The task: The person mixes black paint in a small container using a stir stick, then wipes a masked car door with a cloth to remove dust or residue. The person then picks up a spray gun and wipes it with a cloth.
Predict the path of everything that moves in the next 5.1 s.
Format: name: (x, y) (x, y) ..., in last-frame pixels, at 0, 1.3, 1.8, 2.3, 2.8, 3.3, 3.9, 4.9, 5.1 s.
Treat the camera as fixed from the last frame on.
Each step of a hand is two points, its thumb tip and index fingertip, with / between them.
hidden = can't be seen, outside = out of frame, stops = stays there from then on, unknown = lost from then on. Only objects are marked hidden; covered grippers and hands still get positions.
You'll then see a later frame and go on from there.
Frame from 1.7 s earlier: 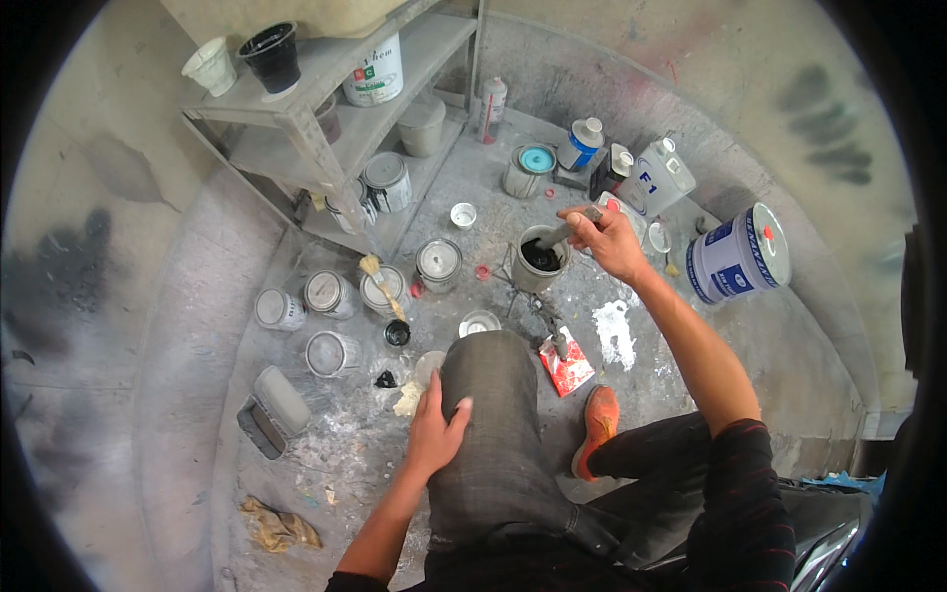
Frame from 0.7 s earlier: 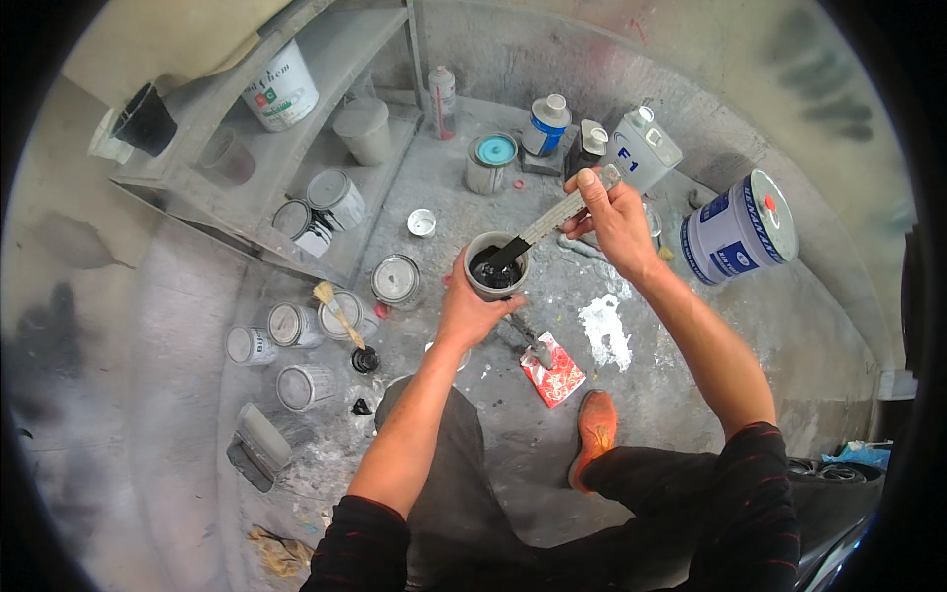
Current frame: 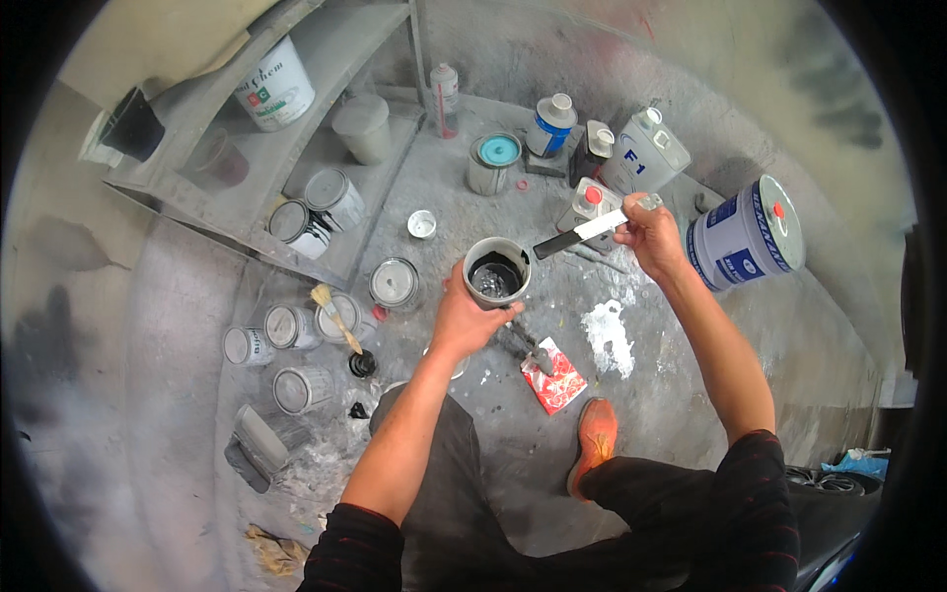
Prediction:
flat stir stick: (592, 229) (540, 251) (531, 246) (626, 213) stops
round can lid with teal underside: (499, 149) (499, 149) (499, 149) (499, 149) (499, 149) (496, 193) (492, 277) (487, 279) (485, 272)
right hand: (619, 199)/(616, 201) (588, 232)/(594, 227) (577, 207)/(569, 219) (625, 242)/(618, 216) (500, 178)/(524, 134) (510, 213)/(481, 155) (510, 308)/(461, 257) (489, 297)/(465, 252) (486, 297)/(465, 251)

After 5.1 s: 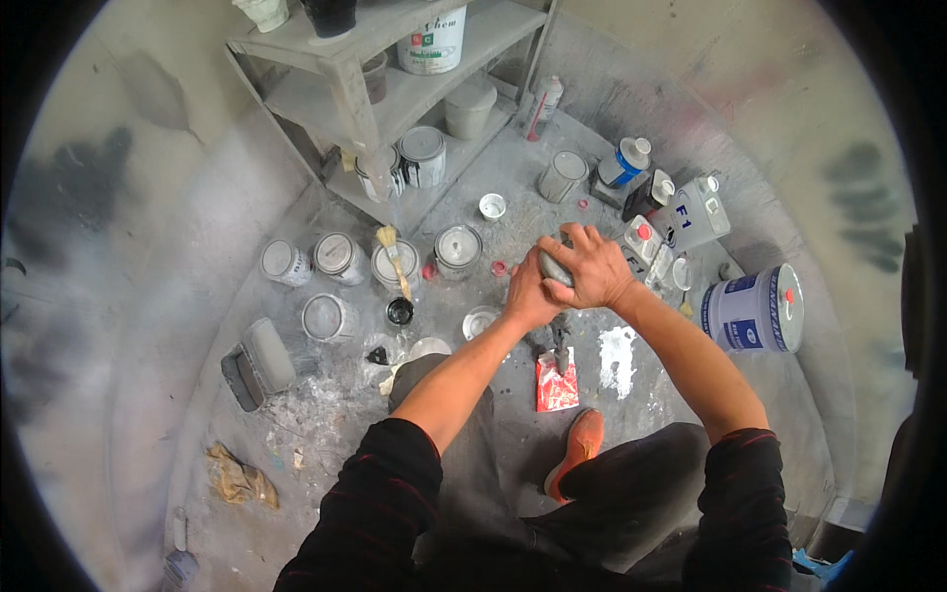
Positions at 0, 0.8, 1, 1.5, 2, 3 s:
small can of black paint: (555, 271) (527, 263) (537, 262) (566, 267) stops
left hand: (574, 297)/(546, 246) (542, 298)/(529, 266) (548, 291)/(535, 266) (468, 427)/(428, 380) (474, 562)/(440, 524) unknown
right hand: (549, 284)/(545, 241) (520, 269)/(542, 233) (524, 266)/(547, 228) (621, 341)/(619, 345) (653, 512)/(641, 474) unknown

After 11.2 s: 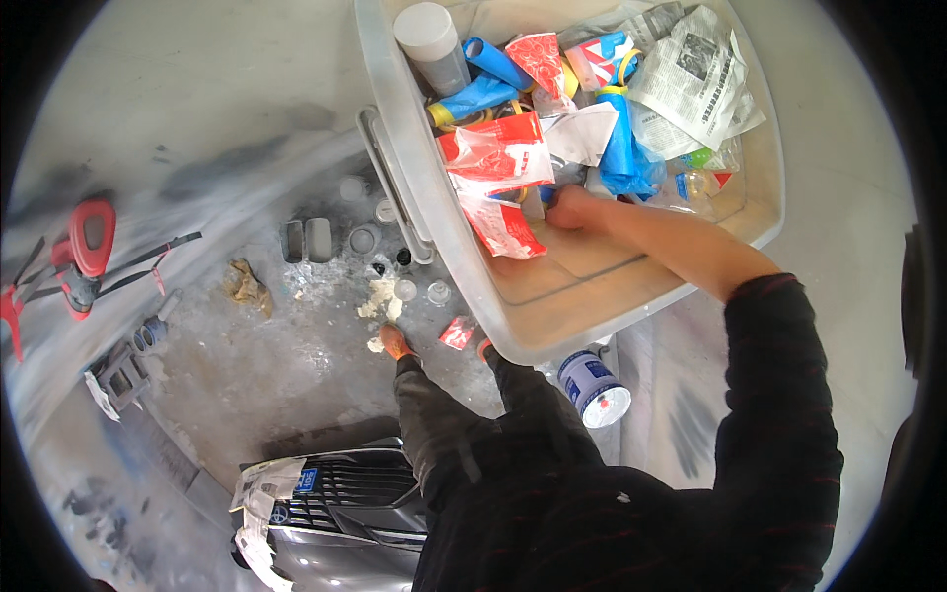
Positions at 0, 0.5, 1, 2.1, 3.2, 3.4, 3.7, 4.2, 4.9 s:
pale yellow wiping cloth: hidden (581, 153) (729, 212) (587, 539) (579, 562) (584, 569) (595, 572) (605, 577) (604, 580)
clear plastic bag: hidden (592, 237) (617, 215) hidden hidden hidden hidden hidden hidden
right hand: (548, 219)/(554, 212) (626, 182)/(631, 177) (729, 252)/(734, 261) (570, 552)/(578, 550) (577, 568)/(577, 562) (581, 576)/(582, 568) (591, 578)/(593, 570) (599, 583)/(600, 579) (603, 584)/(601, 581)

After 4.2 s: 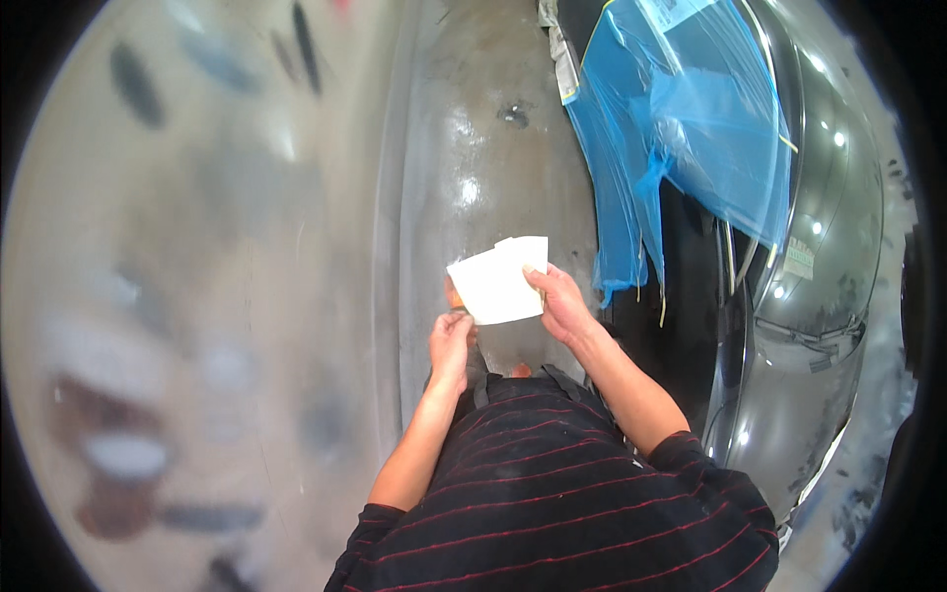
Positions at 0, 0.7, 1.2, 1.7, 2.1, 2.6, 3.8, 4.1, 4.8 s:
pale yellow wiping cloth: (499, 281) (484, 136) (477, 70) (482, 16) outside outside outside (613, 18) outside
left hand: (465, 315)/(466, 318) (378, 280)/(359, 259) (420, 231)/(415, 194) (458, 13)/(448, 16) outside outside (503, 15)/(501, 22) (477, 42)/(477, 49) (457, 66)/(459, 71)
right hand: (526, 268)/(514, 259) (492, 125)/(494, 127) (480, 62)/(479, 67) (482, 9)/(482, 17) outside outside outside (613, 27)/(612, 13) (612, 2)/outside

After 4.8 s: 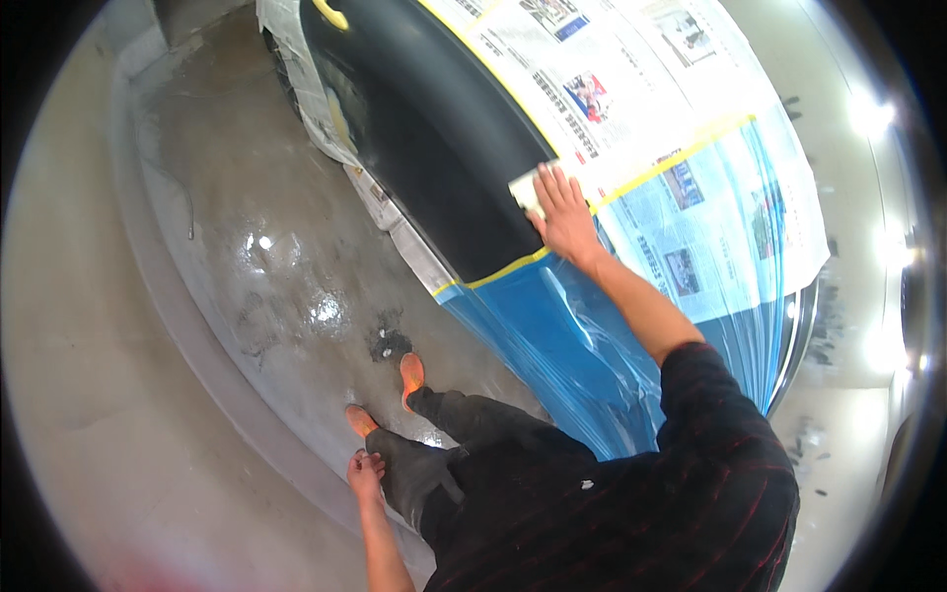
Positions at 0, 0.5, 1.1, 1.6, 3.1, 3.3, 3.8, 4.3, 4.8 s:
pale yellow wiping cloth: (539, 188) (492, 134) (410, 35) (469, 97) outside outside outside (349, 1) (392, 87)
left hand: (364, 452)/(366, 449) (335, 454)/(338, 451) (308, 448)/(314, 452) (260, 402)/(269, 407) (244, 348)/(259, 353) (256, 334)/(262, 336) (288, 343)/(296, 344) (312, 378)/(320, 377) (351, 380)/(356, 383)
right hand: (530, 213)/(538, 177) (486, 158)/(490, 122) (403, 52)/(410, 25) (468, 119)/(471, 89) (365, 0)/outside (339, 2)/outside (352, 14)/(351, 10) (363, 17)/(361, 17) (413, 101)/(398, 95)

